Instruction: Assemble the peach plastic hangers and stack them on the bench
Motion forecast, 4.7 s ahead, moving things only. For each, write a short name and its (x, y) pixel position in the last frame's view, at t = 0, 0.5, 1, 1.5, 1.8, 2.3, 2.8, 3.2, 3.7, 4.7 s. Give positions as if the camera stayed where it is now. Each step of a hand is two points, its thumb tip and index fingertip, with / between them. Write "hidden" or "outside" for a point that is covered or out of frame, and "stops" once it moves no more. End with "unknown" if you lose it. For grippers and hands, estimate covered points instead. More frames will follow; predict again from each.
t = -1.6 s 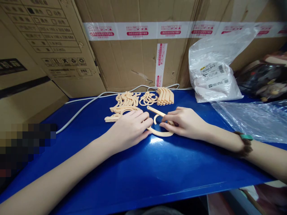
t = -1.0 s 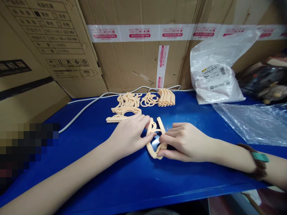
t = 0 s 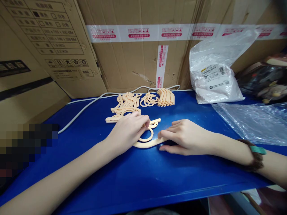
peach plastic folding hanger: (146, 134) (145, 134) (145, 133) (144, 132) (144, 133) (148, 133) (151, 132) (146, 133) (152, 133) (152, 123)
small peach plastic hanger clip piece: (120, 100) (120, 100) (120, 100) (121, 98) (117, 88) (163, 116) (158, 119) (163, 133) (165, 117) (169, 121)
left hand: (147, 124)/(146, 128) (140, 107)/(137, 109) (121, 95)/(115, 98) (123, 94)/(118, 98) (120, 79)/(115, 85) (156, 109)/(152, 114) (156, 128)/(152, 127) (149, 125)/(148, 127) (159, 135)/(159, 129) (159, 131)/(157, 133)
right hand: (161, 148)/(165, 142) (162, 144)/(162, 142) (162, 145)/(162, 142) (162, 144)/(163, 142) (162, 143)/(162, 142) (169, 115)/(162, 121) (167, 123)/(163, 125) (166, 131)/(171, 136) (162, 123)/(170, 126) (168, 122)/(174, 127)

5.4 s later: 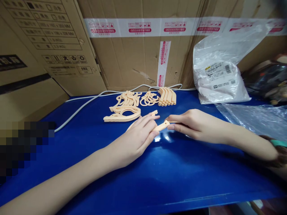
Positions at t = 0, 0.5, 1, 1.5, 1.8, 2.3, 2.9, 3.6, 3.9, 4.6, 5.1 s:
peach plastic folding hanger: (152, 124) (151, 124) (153, 125) (153, 125) (153, 125) (153, 126) (153, 126) (157, 130) (156, 143) (154, 137) (153, 139)
small peach plastic hanger clip piece: (171, 122) (172, 123) (174, 125) (175, 127) (176, 126) (176, 127) (176, 129) (181, 132) (188, 146) (175, 141) (166, 137)
left hand: (159, 133)/(160, 135) (159, 133)/(162, 134) (159, 133)/(162, 133) (158, 135)/(161, 135) (159, 135)/(162, 135) (158, 135)/(162, 134) (159, 136)/(161, 134) (159, 138)/(161, 141) (153, 134)/(158, 134) (154, 134)/(158, 132) (155, 133)/(158, 130)
right hand: (168, 128)/(172, 132) (170, 128)/(169, 128) (171, 130)/(166, 128) (169, 133)/(166, 131) (170, 132)/(165, 131) (170, 131)/(163, 129) (170, 133)/(164, 129) (174, 140)/(171, 140) (191, 160)/(188, 163) unknown

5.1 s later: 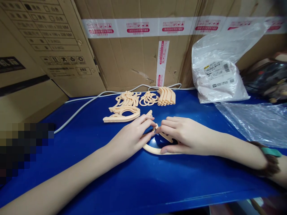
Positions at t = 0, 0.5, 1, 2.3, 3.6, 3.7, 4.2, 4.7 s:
peach plastic folding hanger: (153, 139) (155, 145) (153, 145) (153, 143) (153, 139) (153, 138) (154, 135) (153, 135)
small peach plastic hanger clip piece: (166, 137) (166, 151) (164, 153) (164, 152) (164, 147) (161, 146) (165, 135) (164, 132)
left hand: (155, 133)/(158, 130) (154, 131)/(158, 130) (153, 130)/(159, 129) (149, 130)/(158, 127) (147, 132)/(159, 126) (148, 132)/(159, 126) (146, 129)/(159, 124) (147, 129)/(157, 126)
right hand: (161, 155)/(167, 142) (164, 169)/(164, 155) (163, 165)/(162, 157) (163, 164)/(160, 156) (169, 155)/(158, 155) (170, 152)/(157, 153) (171, 132)/(162, 132) (175, 128)/(164, 128)

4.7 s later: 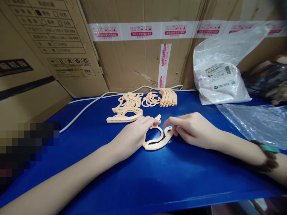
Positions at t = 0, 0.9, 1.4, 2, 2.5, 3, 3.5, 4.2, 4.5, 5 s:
peach plastic folding hanger: (156, 135) (168, 136) (168, 140) (156, 117) (123, 104) (147, 117) (156, 125) (154, 126) (137, 106) (125, 109)
small peach plastic hanger clip piece: (166, 133) (164, 126) (160, 133) (147, 112) (116, 102) (138, 110) (146, 118) hidden hidden hidden
left hand: (150, 129)/(160, 127) (160, 142)/(164, 123) (169, 158)/(163, 124) (154, 129)/(151, 104) (122, 110)/(121, 95) (140, 127)/(143, 105) (152, 140)/(155, 115) (146, 135)/(155, 116) (134, 119)/(139, 98) (124, 118)/(124, 102)
right hand: (177, 128)/(166, 128) (171, 124)/(164, 123) (172, 119)/(163, 110) (172, 108)/(175, 118) (167, 124)/(163, 121) (167, 115)/(165, 120) (165, 121)/(165, 127) (163, 123)/(168, 131) (168, 119)/(163, 116) (165, 135)/(158, 123)

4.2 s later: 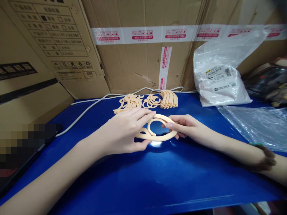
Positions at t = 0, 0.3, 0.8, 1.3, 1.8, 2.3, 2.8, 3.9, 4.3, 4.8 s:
peach plastic folding hanger: (156, 128) (139, 108) (127, 111) (128, 113) stops
left hand: (147, 137)/(156, 118) (136, 120)/(140, 100) (126, 120)/(125, 104) (127, 120)/(128, 105) (128, 121)/(128, 105) (128, 121)/(128, 105) (129, 121)/(128, 105) (115, 101)/(114, 92) (110, 125)/(108, 121) (114, 124)/(112, 124)
right hand: (164, 125)/(169, 133) (169, 121)/(164, 118) (166, 136)/(159, 125) stops

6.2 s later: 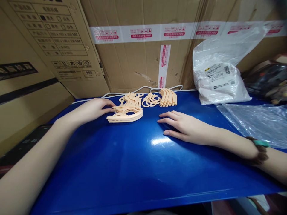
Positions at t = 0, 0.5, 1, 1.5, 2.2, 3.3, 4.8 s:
left hand: (116, 110)/(116, 109) (116, 110)/(116, 110) (118, 111)/(119, 107) (118, 111)/(120, 105) (118, 110)/(119, 105) (123, 102)/(125, 98) (157, 138)/(160, 125)
right hand: (165, 134)/(158, 123) (165, 134)/(158, 123) (165, 134)/(158, 123) (165, 134)/(158, 123) (165, 133)/(158, 123) (165, 133)/(159, 122) (157, 99)/(159, 100)

